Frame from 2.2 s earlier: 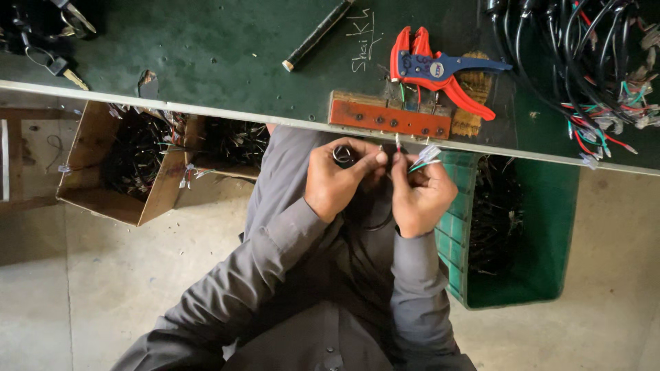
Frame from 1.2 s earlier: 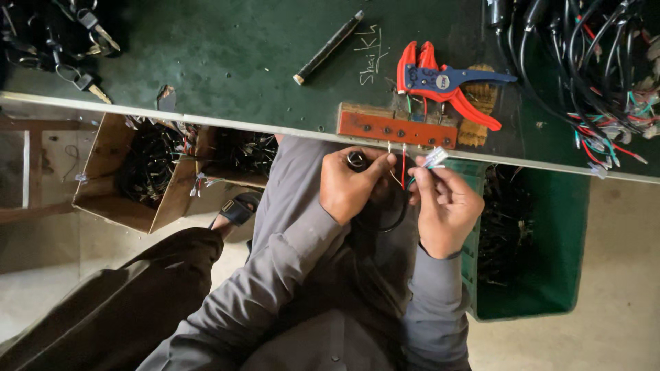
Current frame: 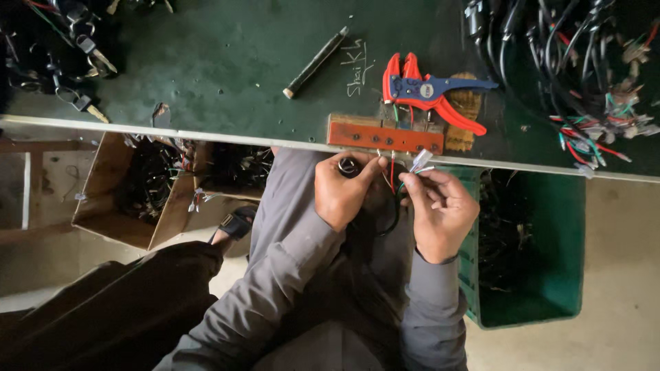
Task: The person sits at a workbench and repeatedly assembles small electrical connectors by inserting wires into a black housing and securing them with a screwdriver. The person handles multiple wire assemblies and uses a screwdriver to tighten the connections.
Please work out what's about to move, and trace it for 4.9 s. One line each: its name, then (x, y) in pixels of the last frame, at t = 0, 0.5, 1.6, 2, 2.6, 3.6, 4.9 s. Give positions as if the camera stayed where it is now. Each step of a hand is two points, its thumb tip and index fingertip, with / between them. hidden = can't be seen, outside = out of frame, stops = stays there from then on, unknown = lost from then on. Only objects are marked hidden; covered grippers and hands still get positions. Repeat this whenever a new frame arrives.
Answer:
left hand: (383, 159)/(379, 164) (384, 157)/(382, 162) (384, 151)/(381, 157) (385, 151)/(381, 157) (386, 156)/(384, 163) (392, 162)/(389, 174) (394, 162)/(393, 176)
right hand: (409, 176)/(419, 171) (409, 174)/(419, 168) (408, 169)/(416, 162) (407, 168)/(417, 162) (407, 166)/(416, 162) (407, 160)/(410, 163) (419, 161)/(424, 159)

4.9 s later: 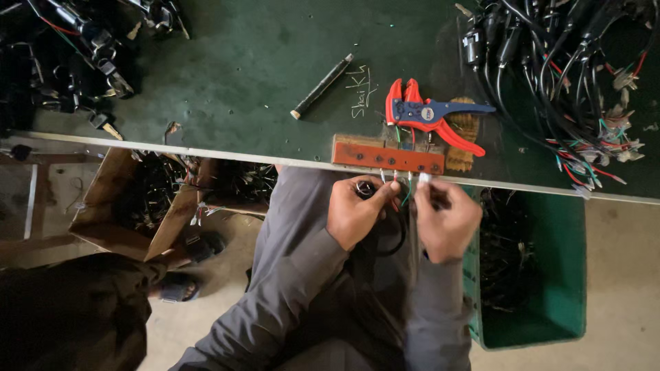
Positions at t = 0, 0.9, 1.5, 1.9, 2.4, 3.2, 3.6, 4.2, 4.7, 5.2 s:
black ignition switch with key and wire harness: (375, 202) (380, 199) (378, 198) (376, 196) (375, 195) (369, 198) (375, 204) (390, 239) (388, 227) (391, 236)
left hand: (395, 184)/(394, 197) (398, 180)/(396, 195) (394, 181)/(392, 191) (393, 178)/(388, 184) (389, 175)/(389, 183) (384, 174)/(381, 180) (387, 192)/(375, 181) (409, 264)/(405, 232) (404, 249)/(400, 213) (398, 261)/(398, 230)
right hand: (420, 183)/(425, 181) (423, 187)/(418, 188) (401, 190)/(393, 191) (397, 190)/(389, 186) (396, 187)/(393, 181) (393, 185)/(390, 181) (393, 183)/(388, 183) (391, 181)/(384, 193) (409, 185)/(392, 186) (443, 212)/(439, 207)

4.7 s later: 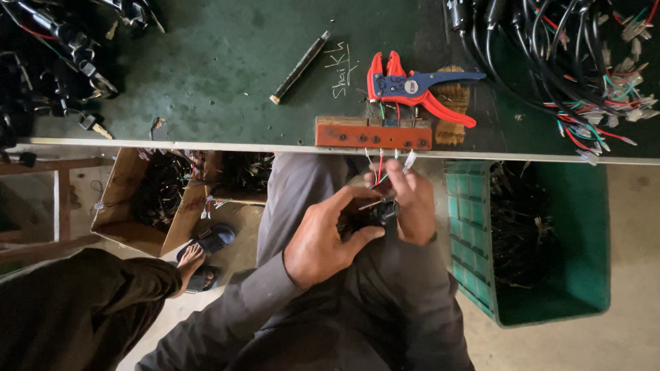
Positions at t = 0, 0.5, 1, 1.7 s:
black ignition switch with key and wire harness: (370, 212) (370, 222) (368, 228) (374, 226)
left hand: (382, 234)/(376, 198) (378, 247)/(377, 215) (370, 252)/(379, 229) (373, 252)/(381, 223)
right hand: (394, 168)/(378, 170) (427, 194)/(424, 189) (396, 244)/(395, 232) (420, 215)/(422, 201)

